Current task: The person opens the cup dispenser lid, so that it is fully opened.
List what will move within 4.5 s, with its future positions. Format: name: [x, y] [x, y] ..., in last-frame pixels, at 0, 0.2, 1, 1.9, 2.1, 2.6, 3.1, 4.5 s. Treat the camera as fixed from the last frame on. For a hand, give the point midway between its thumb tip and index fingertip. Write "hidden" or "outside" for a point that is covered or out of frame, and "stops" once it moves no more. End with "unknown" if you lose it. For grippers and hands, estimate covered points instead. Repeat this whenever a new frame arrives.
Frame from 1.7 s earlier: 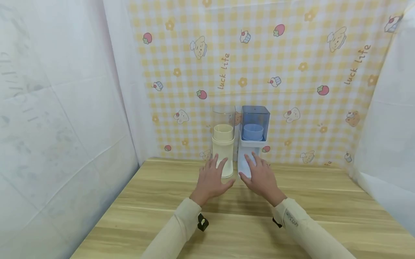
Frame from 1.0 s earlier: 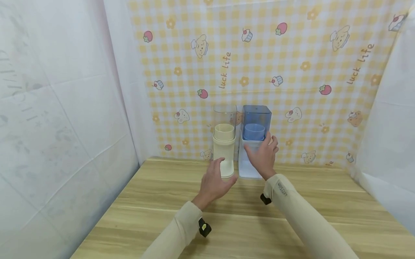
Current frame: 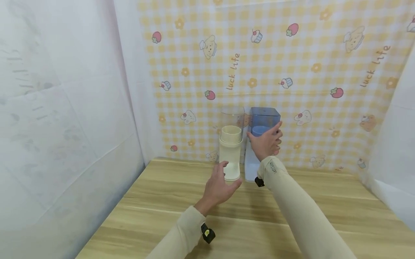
light blue cup dispenser body: [255, 153] [255, 154] [257, 157] [257, 167] [256, 170] [255, 180] [254, 191] [258, 211]
translucent blue dispenser lid: [264, 124] [264, 125] [265, 128] [265, 136] [264, 139] [264, 146] [262, 156] [263, 173]
left hand: [233, 171] [233, 172] [234, 174] [237, 178] [236, 178] [234, 179] [234, 181] [243, 187]
right hand: [262, 125] [263, 125] [265, 128] [271, 139] [271, 142] [274, 152] [277, 163] [281, 177]

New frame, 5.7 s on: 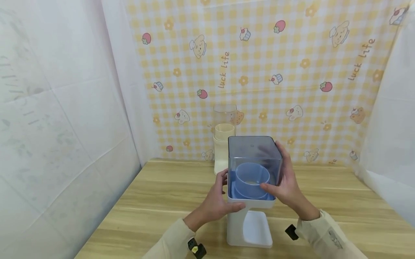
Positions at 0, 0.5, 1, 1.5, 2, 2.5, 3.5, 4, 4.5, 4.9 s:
translucent blue dispenser lid: [254, 168] [253, 167] [254, 167] [254, 167] [255, 169] [256, 169] [256, 168] [258, 168] [267, 161] [272, 158]
right hand: [267, 164] [266, 161] [267, 162] [266, 160] [270, 163] [272, 167] [272, 162] [273, 161] [283, 159] [285, 155]

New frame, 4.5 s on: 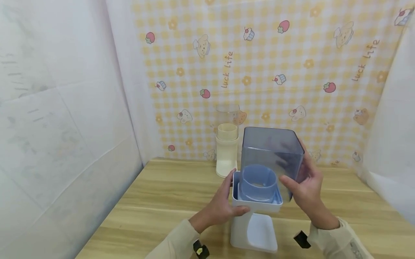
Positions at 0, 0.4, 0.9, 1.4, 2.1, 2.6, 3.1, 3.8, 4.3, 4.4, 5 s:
light blue cup dispenser body: [256, 208] [255, 208] [255, 208] [255, 207] [254, 204] [251, 200] [251, 195] [250, 189] [250, 186] stops
translucent blue dispenser lid: [272, 161] [277, 158] [288, 159] [301, 165] [318, 168] [318, 171] [328, 173] [322, 178] [314, 180] [311, 180] [307, 183]
left hand: [241, 187] [242, 188] [241, 188] [239, 189] [240, 186] [237, 184] [236, 180] [232, 173] [231, 170] [232, 170] [244, 173]
right hand: [287, 159] [290, 155] [302, 158] [317, 162] [335, 166] [334, 168] [348, 170] [341, 176] [333, 175] [331, 175] [326, 179]

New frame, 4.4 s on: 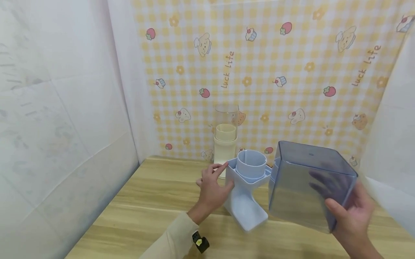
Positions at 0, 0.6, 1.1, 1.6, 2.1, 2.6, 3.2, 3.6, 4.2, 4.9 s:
light blue cup dispenser body: [246, 188] [247, 188] [246, 187] [247, 184] [248, 181] [251, 175] [253, 167] [254, 163] [255, 157] [257, 152]
translucent blue dispenser lid: [310, 185] [306, 188] [302, 191] [300, 194] [295, 201] [292, 205] [283, 208] [278, 210] [273, 211] [267, 207]
left hand: [229, 171] [241, 175] [240, 175] [239, 172] [239, 168] [241, 162] [244, 154] [246, 151] [246, 145] [247, 141]
right hand: [330, 181] [325, 184] [321, 188] [320, 188] [314, 194] [309, 199] [297, 203] [290, 204] [284, 202] [280, 199]

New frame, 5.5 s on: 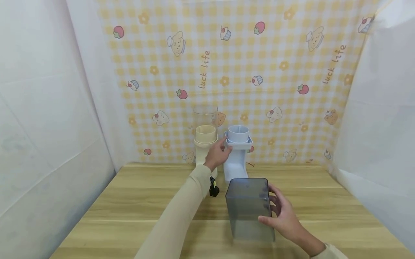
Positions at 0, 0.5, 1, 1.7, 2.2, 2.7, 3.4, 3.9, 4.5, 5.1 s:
translucent blue dispenser lid: [249, 209] [248, 206] [247, 208] [247, 206] [244, 203] [245, 197] [241, 191] [242, 185] [240, 182] [240, 182]
left hand: [227, 141] [227, 148] [230, 159] [223, 176] [224, 182] [224, 183] [219, 186] [216, 187] [217, 189] [219, 190]
right hand: [261, 199] [259, 197] [258, 197] [258, 198] [256, 195] [260, 192] [254, 185] [254, 179] [251, 177] [250, 178]

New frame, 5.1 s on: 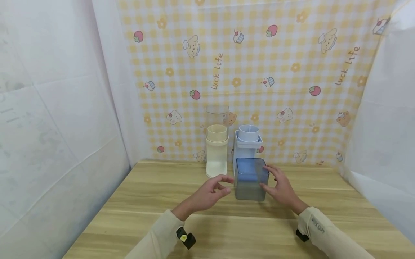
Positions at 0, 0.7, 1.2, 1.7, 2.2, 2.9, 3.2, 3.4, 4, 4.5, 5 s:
cream cup dispenser with clear lid: [217, 142] [217, 142] [217, 142] [217, 142] [217, 142] [215, 143] [211, 144] [210, 145] [207, 150] [209, 156] [211, 166]
left hand: [230, 186] [224, 183] [217, 176] [216, 176] [214, 178] [211, 181] [211, 182] [210, 182] [207, 180] [199, 175] [190, 171]
right hand: [260, 176] [261, 169] [250, 155] [232, 136] [220, 121] [211, 120] [210, 122] [209, 123] [208, 125] [211, 130] [218, 139]

